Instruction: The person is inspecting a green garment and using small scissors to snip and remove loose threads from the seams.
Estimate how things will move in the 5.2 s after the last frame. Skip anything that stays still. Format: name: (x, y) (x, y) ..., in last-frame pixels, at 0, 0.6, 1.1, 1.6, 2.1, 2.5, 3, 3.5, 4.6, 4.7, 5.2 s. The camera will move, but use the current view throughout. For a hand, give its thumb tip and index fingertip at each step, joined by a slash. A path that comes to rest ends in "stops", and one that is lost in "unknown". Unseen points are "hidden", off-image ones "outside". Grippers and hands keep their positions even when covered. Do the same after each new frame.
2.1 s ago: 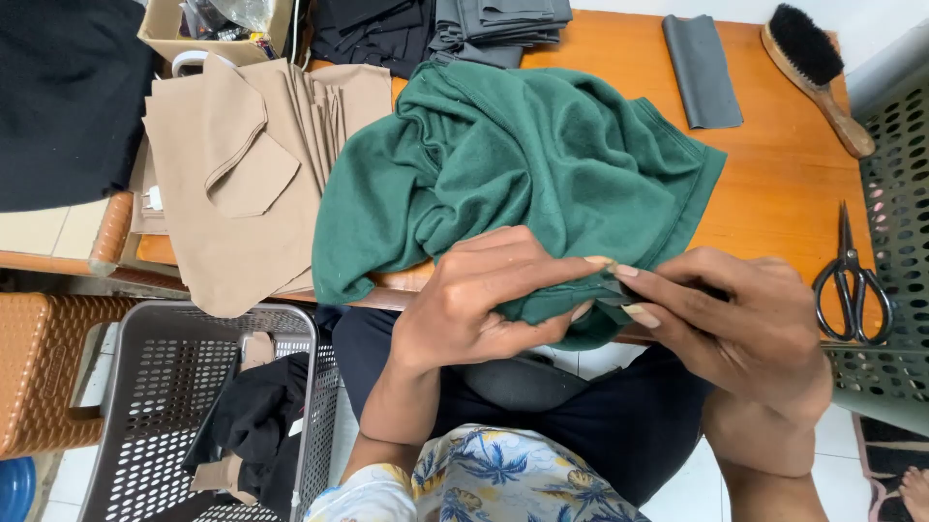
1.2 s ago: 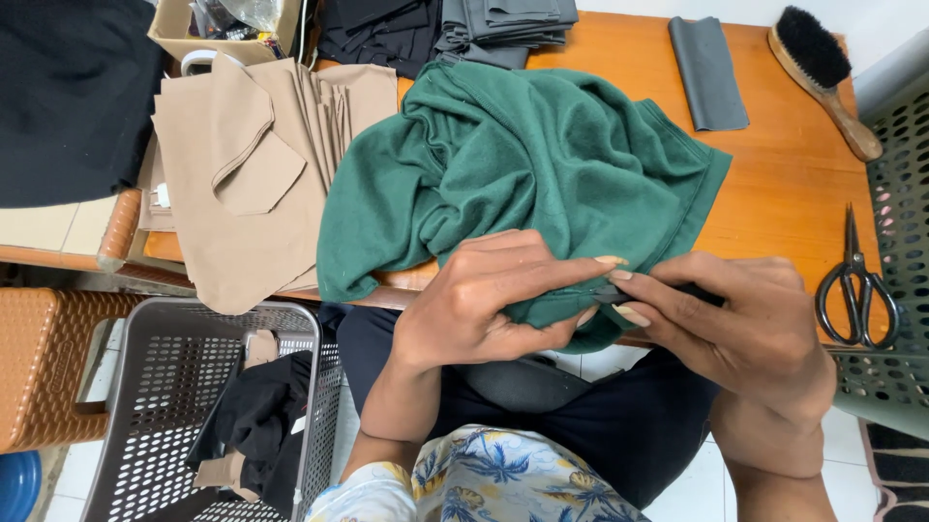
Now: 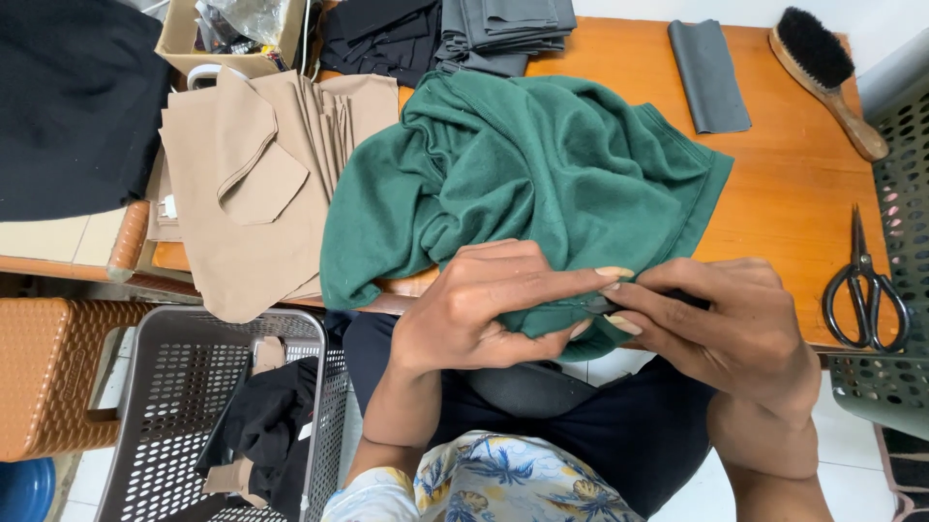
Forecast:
green garment: (523, 188) (527, 188) (545, 213) (611, 192) (656, 126) (627, 76) (572, 186) (571, 187) (559, 192) stops
small black thread snips: (639, 302) (689, 298) (798, 340) outside outside (880, 160) (830, 141) (864, 220) (765, 298) (785, 285) (798, 283)
left hand: (589, 318)/(607, 270) (591, 316)/(593, 252) (574, 337)/(535, 258) (490, 243)/(462, 228) (371, 33)/(356, 25) outside (459, 112)/(443, 91) (509, 152)/(509, 141) (464, 232)/(411, 192) (468, 237)/(426, 203) (496, 260)/(478, 229)
right hand: (624, 328)/(614, 291) (679, 305)/(649, 270) (767, 334)/(756, 308) outside outside outside (781, 153)/(786, 149) (786, 185)/(838, 148) (767, 248)/(759, 249) (794, 239)/(780, 243) (784, 240)/(789, 227)

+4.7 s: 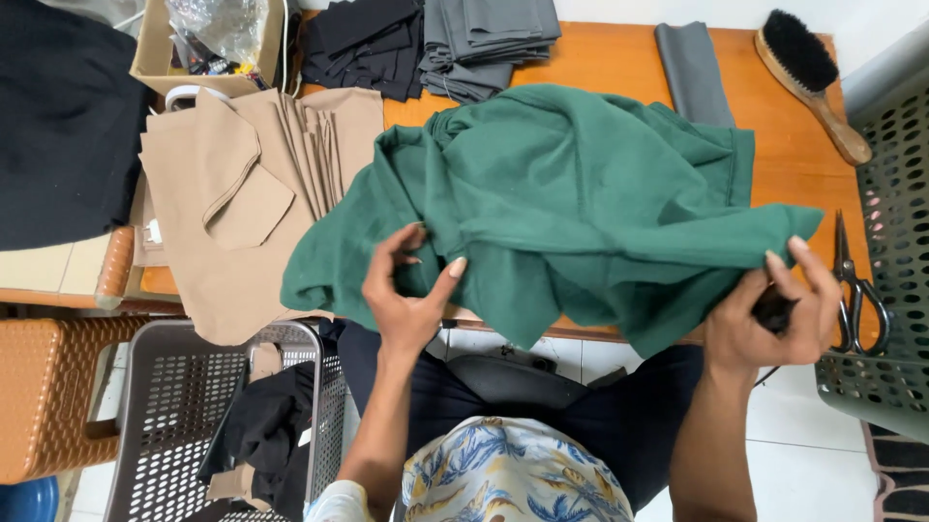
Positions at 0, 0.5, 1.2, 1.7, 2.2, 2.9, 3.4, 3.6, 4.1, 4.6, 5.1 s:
small black thread snips: (772, 307) (785, 308) (609, 364) (647, 327) (632, 342) (605, 337) (603, 337) (602, 336) (602, 339) (598, 335) (622, 337)
left hand: (458, 261)/(416, 228) (487, 286)/(468, 255) (540, 311)/(544, 338) (549, 331)/(551, 325) (549, 321)/(544, 340) (558, 336)/(545, 355) (560, 337)/(547, 353) (558, 338)/(546, 358) (560, 337)/(547, 357) (566, 342)/(560, 351) (560, 338)/(552, 354)
right hand: (781, 261)/(767, 265) (770, 264)/(776, 251) (556, 315)/(554, 312) (606, 287)/(601, 305) (649, 357)/(622, 314) (609, 348)/(608, 324) (606, 348)/(607, 324) (602, 349)/(608, 324) (602, 349)/(606, 328) (601, 345)/(604, 324) (626, 346)/(625, 319)

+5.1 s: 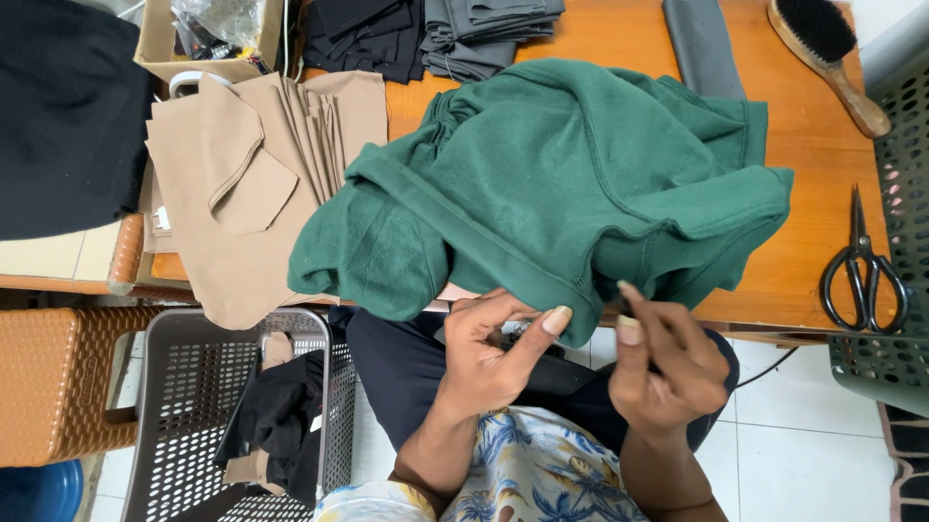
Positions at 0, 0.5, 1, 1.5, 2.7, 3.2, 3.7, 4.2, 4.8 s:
green garment: (543, 186) (543, 186) (541, 184) (538, 184) (545, 187) (539, 173) (573, 186) (622, 192) (596, 188)
small black thread snips: (624, 310) (631, 312) (667, 380) (633, 309) (831, 162) (639, 253) (865, 145) (795, 178) (704, 220)
left hand: (561, 312)/(553, 328) (526, 299)/(543, 309) (511, 278)/(525, 285) (553, 258)/(557, 257) (521, 259)/(502, 259) (567, 252)/(563, 251) (472, 287)/(420, 277) (395, 267)/(394, 281) (474, 220)/(503, 229)
right hand: (629, 319)/(627, 293) (588, 299)/(591, 275) (607, 391)/(611, 386) (561, 302)/(596, 263) (758, 145)/(775, 155) (581, 259)/(590, 227) (810, 115)/(812, 129) (901, 61)/(872, 69) (636, 191)/(639, 171)

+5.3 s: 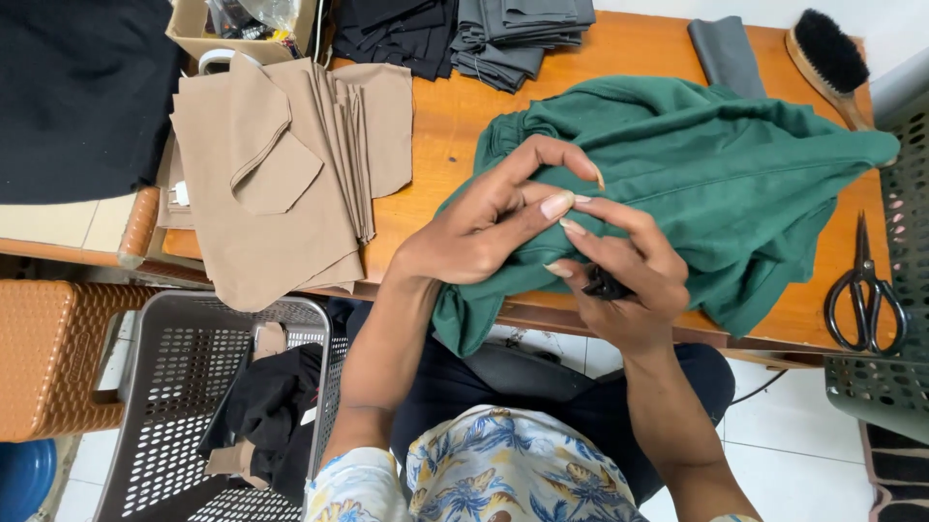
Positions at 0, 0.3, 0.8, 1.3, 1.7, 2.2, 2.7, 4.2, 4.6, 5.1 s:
small black thread snips: (605, 284) (620, 285) (636, 263) (655, 275) (639, 294) (659, 269) (690, 270) (616, 290) stops
left hand: (562, 202)/(593, 181) (559, 192)/(582, 170) (577, 274)/(586, 221) (559, 274)/(558, 265) (559, 281)/(553, 274) (569, 298)/(543, 278) (565, 294)/(545, 285) (559, 279)/(554, 291) stops
right hand: (561, 260)/(574, 233) (579, 229)/(580, 232) (593, 218)/(594, 227) (577, 255)/(576, 247) (569, 264)/(574, 272) (598, 264)/(613, 272) (603, 290)/(619, 217) (595, 278)/(575, 256) (593, 278)/(576, 262) (591, 278)/(575, 265)

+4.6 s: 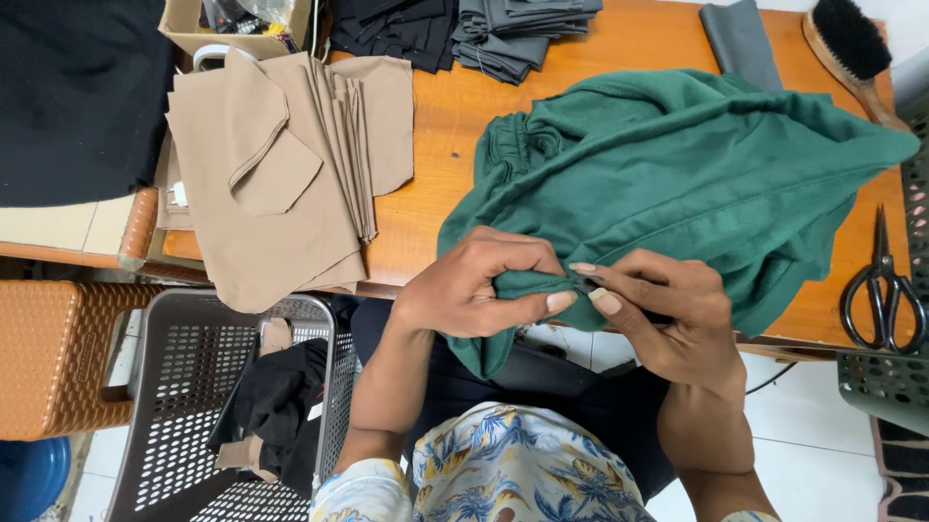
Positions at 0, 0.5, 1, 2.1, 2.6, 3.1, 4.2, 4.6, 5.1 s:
green garment: (665, 188) (667, 187) (666, 188) (667, 193) (664, 195) (672, 196) (656, 198) (651, 202) (637, 211)
small black thread snips: (617, 296) (618, 296) (618, 299) (631, 320) (613, 396) (712, 338) (712, 293) (724, 262) (749, 266)
left hand: (568, 291)/(563, 302) (570, 293)/(563, 304) (567, 297)/(563, 307) (560, 291)/(555, 302) (544, 295)/(539, 274) (577, 296)/(574, 271) (592, 410)/(549, 384) (641, 395)/(614, 369) (519, 301)/(485, 266)
right hand: (600, 285)/(583, 268) (599, 285)/(582, 272) (600, 289)/(583, 272) (615, 316)/(596, 303) (598, 423)/(608, 384) (621, 325)/(685, 357) (639, 290)/(670, 312) (618, 250)/(682, 285) (669, 220)/(713, 277)

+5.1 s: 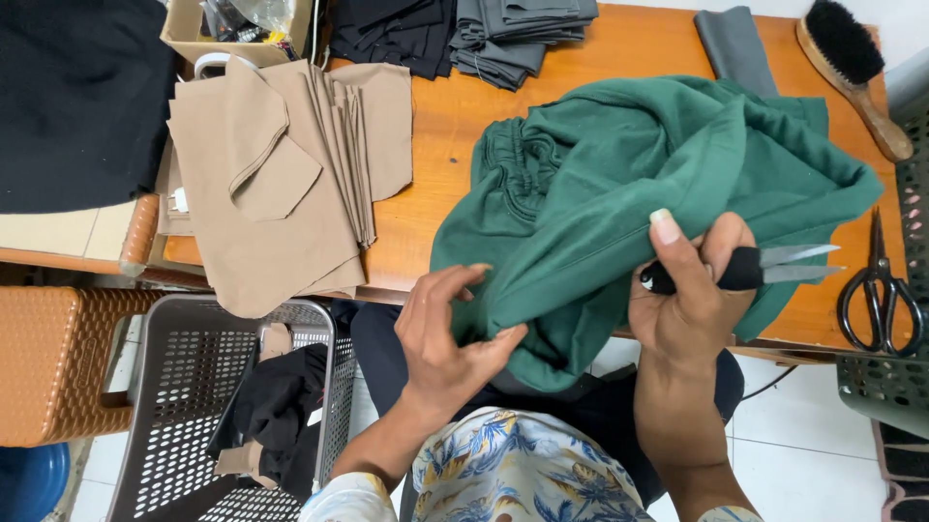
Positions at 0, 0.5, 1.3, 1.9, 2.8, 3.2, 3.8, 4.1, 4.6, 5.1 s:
green garment: (631, 215) (630, 214) (610, 203) (623, 210) (599, 208) (600, 186) (645, 178) (627, 189) (620, 196) (625, 210)
small black thread snips: (743, 268) (820, 284) (814, 233) (672, 305) (706, 138) (763, 260) (529, 213) (527, 195) (833, 198) (850, 275)
left hand: (515, 304)/(482, 270) (500, 362)/(486, 362) (304, 232)/(287, 227) (463, 232)/(446, 231) (540, 329)/(528, 271) (519, 189)/(495, 178) (635, 244)/(637, 246) (624, 280)/(637, 272) (528, 252)/(482, 234) (489, 232)/(460, 211)
right hand: (664, 223)/(707, 280) (765, 229)/(770, 272) (774, 169)/(803, 153) (623, 246)/(614, 209) (628, 102)/(659, 166) (659, 189)/(699, 257) (501, 230)/(541, 190) (506, 208)/(534, 201) (719, 154)/(776, 220) (751, 213)/(795, 286)

